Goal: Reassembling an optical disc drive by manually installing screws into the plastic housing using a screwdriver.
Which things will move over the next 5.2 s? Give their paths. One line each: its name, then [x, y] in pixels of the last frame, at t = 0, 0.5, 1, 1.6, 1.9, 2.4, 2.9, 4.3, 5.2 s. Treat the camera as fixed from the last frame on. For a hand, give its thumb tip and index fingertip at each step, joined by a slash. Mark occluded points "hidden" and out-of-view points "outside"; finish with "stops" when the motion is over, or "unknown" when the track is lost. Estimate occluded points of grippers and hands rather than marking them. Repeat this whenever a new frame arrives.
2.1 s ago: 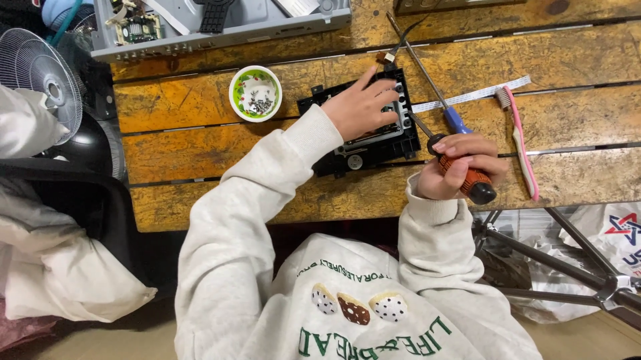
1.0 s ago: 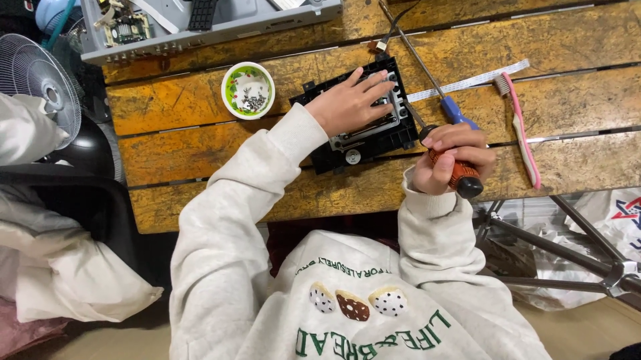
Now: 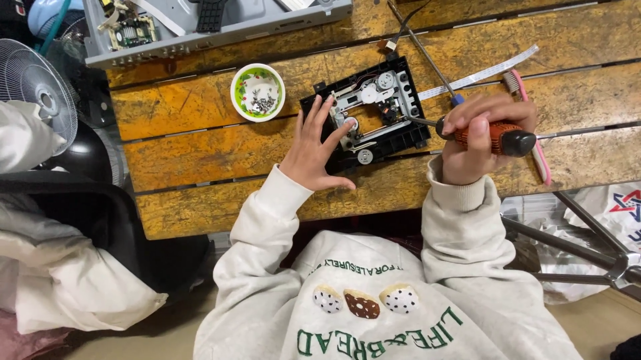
orange and black screwdriver: [473, 133] [466, 130] [469, 116] [451, 136] [489, 106] [448, 149] [453, 151] [474, 92] [474, 92]
long blue-handled screwdriver: [436, 70] [436, 70] [436, 70] [436, 70] [436, 70] [436, 70] [436, 70] [455, 114] [213, 150]
left hand: [357, 190]/[352, 122] [359, 182]/[359, 128] [355, 181]/[355, 127] [359, 181]/[355, 130] [383, 204]/[374, 129] [412, 181]/[410, 184] [405, 180]/[410, 165] [371, 210]/[369, 194] [174, 154]/[194, 168]
right hand: [481, 117]/[485, 119] [471, 107]/[481, 112] [470, 94]/[494, 92] [425, 133]/[442, 125] [509, 77]/[515, 75] [469, 114]/[470, 114] [480, 131]/[469, 117] [477, 156]/[491, 144] [401, 266]/[398, 288]

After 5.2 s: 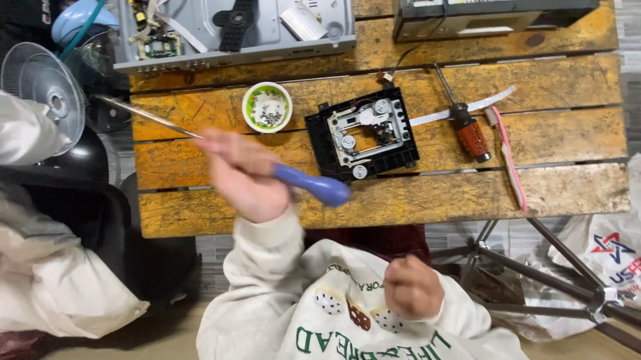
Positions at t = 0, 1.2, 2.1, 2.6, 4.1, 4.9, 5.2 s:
long blue-handled screwdriver: [230, 147] [331, 177] [506, 148] [460, 136] [432, 135] [428, 133] [443, 131]
left hand: [202, 141]/[219, 153] [275, 158]/[294, 163] [354, 186]/[361, 172] [358, 187]/[365, 171] stops
right hand: [396, 274]/[393, 293] [390, 207]/[391, 185] [576, 134]/[567, 158] [530, 123]/[503, 117] [469, 125]/[499, 117] [455, 119]/[467, 107] [477, 115]/[473, 103]

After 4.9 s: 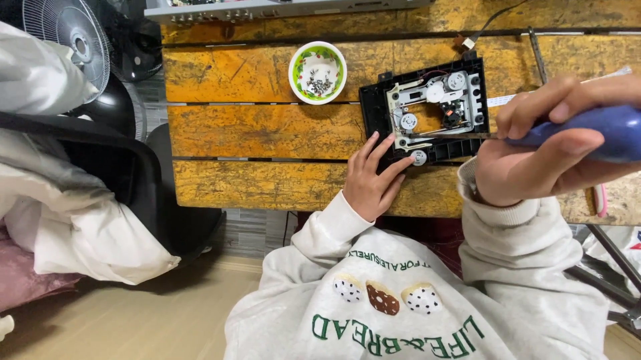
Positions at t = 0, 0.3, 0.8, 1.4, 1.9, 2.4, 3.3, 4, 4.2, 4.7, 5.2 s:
long blue-handled screwdriver: [521, 138] [541, 134] [585, 131] [585, 134] [584, 134] [592, 100] [598, 114] [584, 209] [586, 204] [584, 193] [498, 85]
left hand: [403, 174]/[411, 158] [401, 174]/[411, 159] [400, 175]/[410, 160] [399, 175]/[408, 160] [399, 176]/[409, 160] [396, 170]/[409, 159] [390, 167]/[409, 158] [399, 176]/[409, 164] stops
right hand: [586, 138]/[625, 130] [626, 137]/[610, 114] outside/[628, 133] outside/[635, 144] outside/[633, 143] outside outside outside outside outside/[619, 208] [467, 96]/[478, 100]

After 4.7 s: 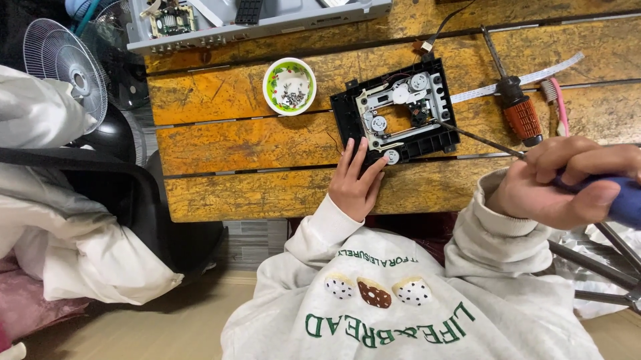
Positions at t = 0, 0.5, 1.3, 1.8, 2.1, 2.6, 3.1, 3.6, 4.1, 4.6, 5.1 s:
long blue-handled screwdriver: [541, 165] [459, 74] [519, 162] [553, 215] [562, 217] [573, 206] [599, 167] [584, 149] [584, 153] [551, 158] [563, 115]
left hand: [380, 171]/[386, 157] [384, 171]/[393, 157] [430, 206]/[433, 201] [432, 224]/[432, 213] [423, 226]/[425, 215] [407, 210]/[404, 209] [413, 200]/[420, 191] [427, 169]/[427, 149] stops
right hand: [606, 185]/[577, 176] [432, 87]/[442, 89] [515, 169]/[514, 135] outside outside outside outside outside outside [572, 157]/[594, 153] [622, 116]/[560, 128]

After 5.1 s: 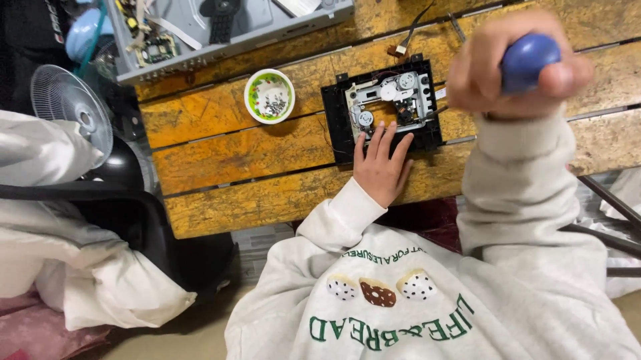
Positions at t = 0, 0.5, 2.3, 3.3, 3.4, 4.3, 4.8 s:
long blue-handled screwdriver: [501, 80] [483, 75] hidden hidden hidden [559, 59] [521, 175]
left hand: [412, 155]/[410, 134] [409, 152]/[410, 133] [451, 100]/[437, 110] [473, 127]/[482, 118] [476, 126]/[488, 115] [486, 112]/[503, 87] [458, 163]/[463, 129]
right hand: [545, 71]/[506, 93] [554, 29]/[507, 32] [437, 118]/[448, 106] [513, 177]/[511, 154] [567, 161]/[546, 153] [600, 100]/[595, 97] [579, 235]/[584, 223]

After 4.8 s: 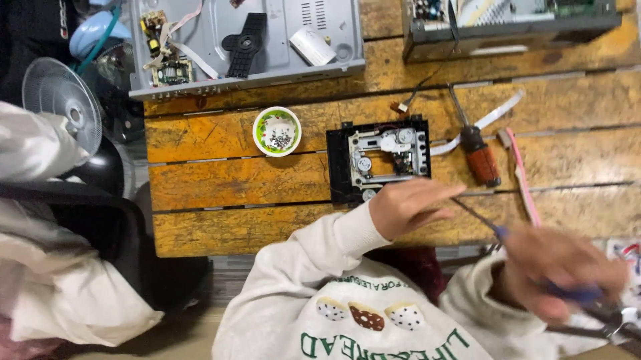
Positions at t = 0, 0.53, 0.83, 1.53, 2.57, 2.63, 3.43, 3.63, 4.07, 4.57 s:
long blue-handled screwdriver: [506, 236] [474, 191] [468, 189] [464, 188] [529, 223] [529, 222] [527, 212] stops
left hand: [452, 218]/[460, 190] [413, 221]/[420, 216] [416, 223]/[422, 217] [417, 223]/[420, 218] [416, 229]/[418, 225] [415, 229]/[418, 225] [417, 231]/[420, 226] [418, 234]/[421, 229] [418, 238]/[421, 232] [425, 233]/[427, 227]
right hand: [555, 300]/[558, 288] [549, 194]/[555, 195] [546, 189]/[550, 194] [540, 193]/[546, 196] [633, 267]/[609, 274] [632, 266]/[608, 271] [610, 239]/[603, 260] [605, 256]/[599, 267] [609, 260]/[607, 271] [618, 260]/[604, 274]

